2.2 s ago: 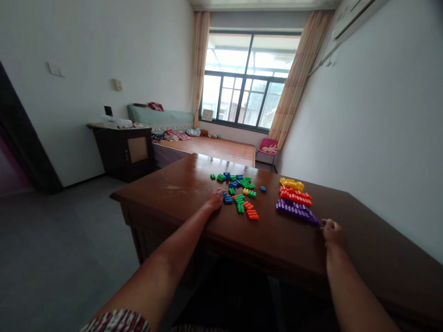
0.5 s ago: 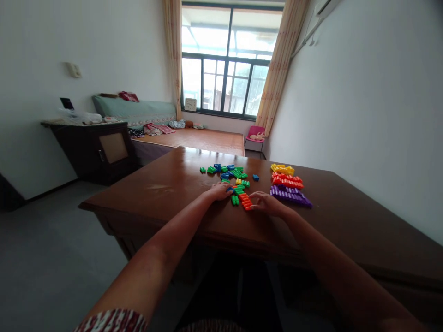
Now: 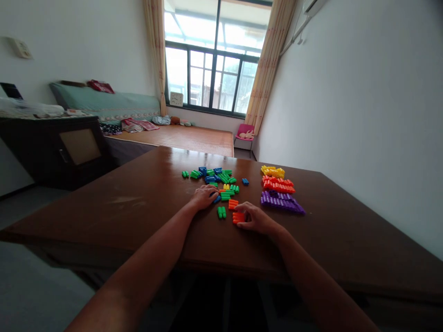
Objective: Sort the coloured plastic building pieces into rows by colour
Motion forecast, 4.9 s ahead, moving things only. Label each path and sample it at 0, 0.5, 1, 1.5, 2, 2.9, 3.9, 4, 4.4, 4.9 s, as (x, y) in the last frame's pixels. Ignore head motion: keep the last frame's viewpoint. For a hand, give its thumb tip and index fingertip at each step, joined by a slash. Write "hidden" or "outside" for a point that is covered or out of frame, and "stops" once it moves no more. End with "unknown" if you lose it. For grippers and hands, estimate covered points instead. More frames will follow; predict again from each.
orange building piece: (238, 218) (296, 181) hidden hidden hidden hidden hidden hidden hidden hidden
yellow building piece: (226, 187) (226, 187) (226, 187) (226, 187) (226, 187) (226, 187) (226, 187) (225, 188) (228, 180) (281, 170)
right hand: (238, 227)/(235, 211) (285, 181)/(291, 182) (228, 189)/(226, 188) (221, 192)/(220, 190) unknown

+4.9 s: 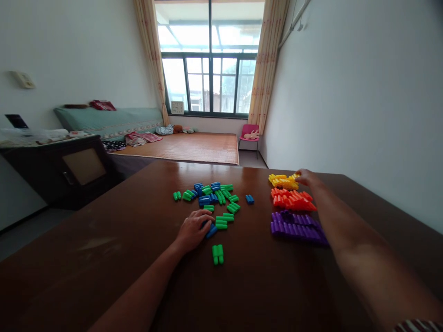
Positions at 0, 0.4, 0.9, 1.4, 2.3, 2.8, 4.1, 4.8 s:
green building piece: hidden hidden hidden hidden (249, 224) (247, 224) (338, 212) (333, 206)
blue building piece: (205, 200) (205, 200) (205, 200) (212, 216) stops
left hand: (211, 222)/(215, 223) (211, 222)/(215, 223) (206, 221)/(213, 219) (202, 212)/(206, 205) (202, 214)/(206, 212) (202, 214)/(206, 211) (206, 217)/(207, 213) (207, 217)/(208, 214)
right hand: (297, 181)/(296, 175) (286, 172)/(287, 169) (218, 185)/(222, 180) (214, 209)/(215, 198) (245, 233)/(244, 222) (247, 233)/(244, 222) (335, 214)/(339, 209) (338, 213)/(335, 206)

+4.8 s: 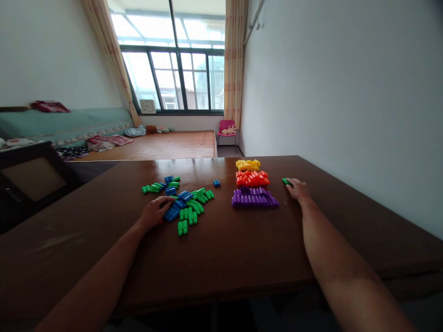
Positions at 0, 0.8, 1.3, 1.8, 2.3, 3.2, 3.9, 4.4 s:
green building piece: (201, 192) (203, 195) (204, 198) (285, 185) (278, 188) (278, 183) stops
right hand: (288, 185)/(287, 180) (199, 195)/(196, 187) (201, 193)/(203, 194) (285, 178)/(282, 179) (276, 186)/(279, 186) (286, 180)/(285, 178) (272, 182)/(276, 177) (280, 178)/(289, 175)

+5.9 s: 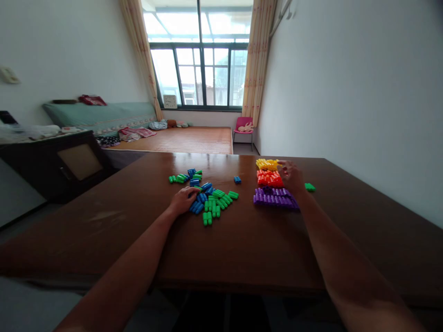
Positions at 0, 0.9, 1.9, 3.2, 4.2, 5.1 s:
green building piece: (227, 199) (238, 205) (316, 185) hidden hidden hidden
green building piece: hidden (223, 205) (223, 205) (314, 174) (301, 183) hidden
right hand: (278, 167)/(275, 162) (236, 212)/(237, 202) (318, 186)/(319, 184) (308, 175)/(312, 172) (315, 181)/(311, 186) (320, 177)/(314, 171)

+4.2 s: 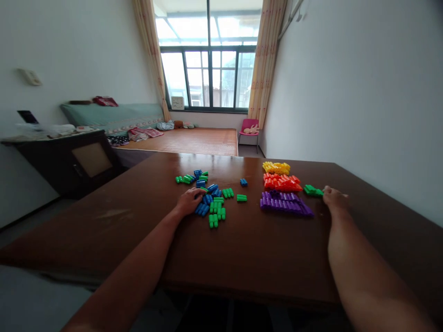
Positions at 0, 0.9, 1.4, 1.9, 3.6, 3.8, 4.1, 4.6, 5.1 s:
green building piece: hidden hidden hidden hidden (216, 195) (216, 195) (217, 195) (228, 192) (247, 182)
green building piece: (213, 220) (213, 220) (213, 223) (206, 210) (206, 210) (206, 210) hidden hidden hidden
right hand: (325, 186)/(320, 192) (331, 182)/(324, 176) (322, 177)/(315, 174) (316, 175)/(310, 173) (323, 189)/(326, 188) (326, 187)/(327, 186) (319, 178)/(315, 173) (255, 184)/(251, 177) (252, 187)/(249, 177)

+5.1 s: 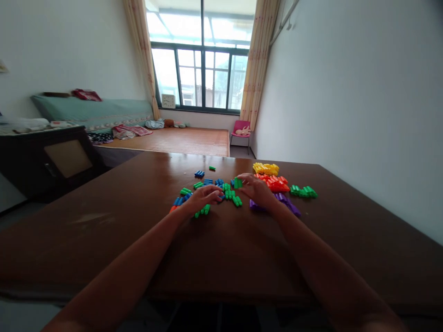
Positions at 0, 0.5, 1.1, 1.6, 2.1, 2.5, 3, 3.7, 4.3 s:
green building piece: (237, 184) (300, 198) stops
green building piece: hidden hidden (200, 201) (202, 201) (204, 198) (220, 196) (306, 186) hidden hidden
left hand: (221, 193)/(222, 192) (209, 187)/(209, 187) (204, 190)/(206, 189) (200, 205)/(206, 197) (204, 197)/(207, 189) (219, 199)/(216, 195) (213, 192)/(214, 190) (202, 177)/(204, 175) (212, 175)/(213, 170)
right hand: (243, 188)/(240, 178) (300, 202)/(302, 200) (288, 183)/(289, 184) (253, 184)/(253, 184) (221, 198)/(220, 197) (222, 204)/(218, 194) (308, 191)/(306, 186) (292, 181)/(287, 177) (280, 180)/(275, 176)

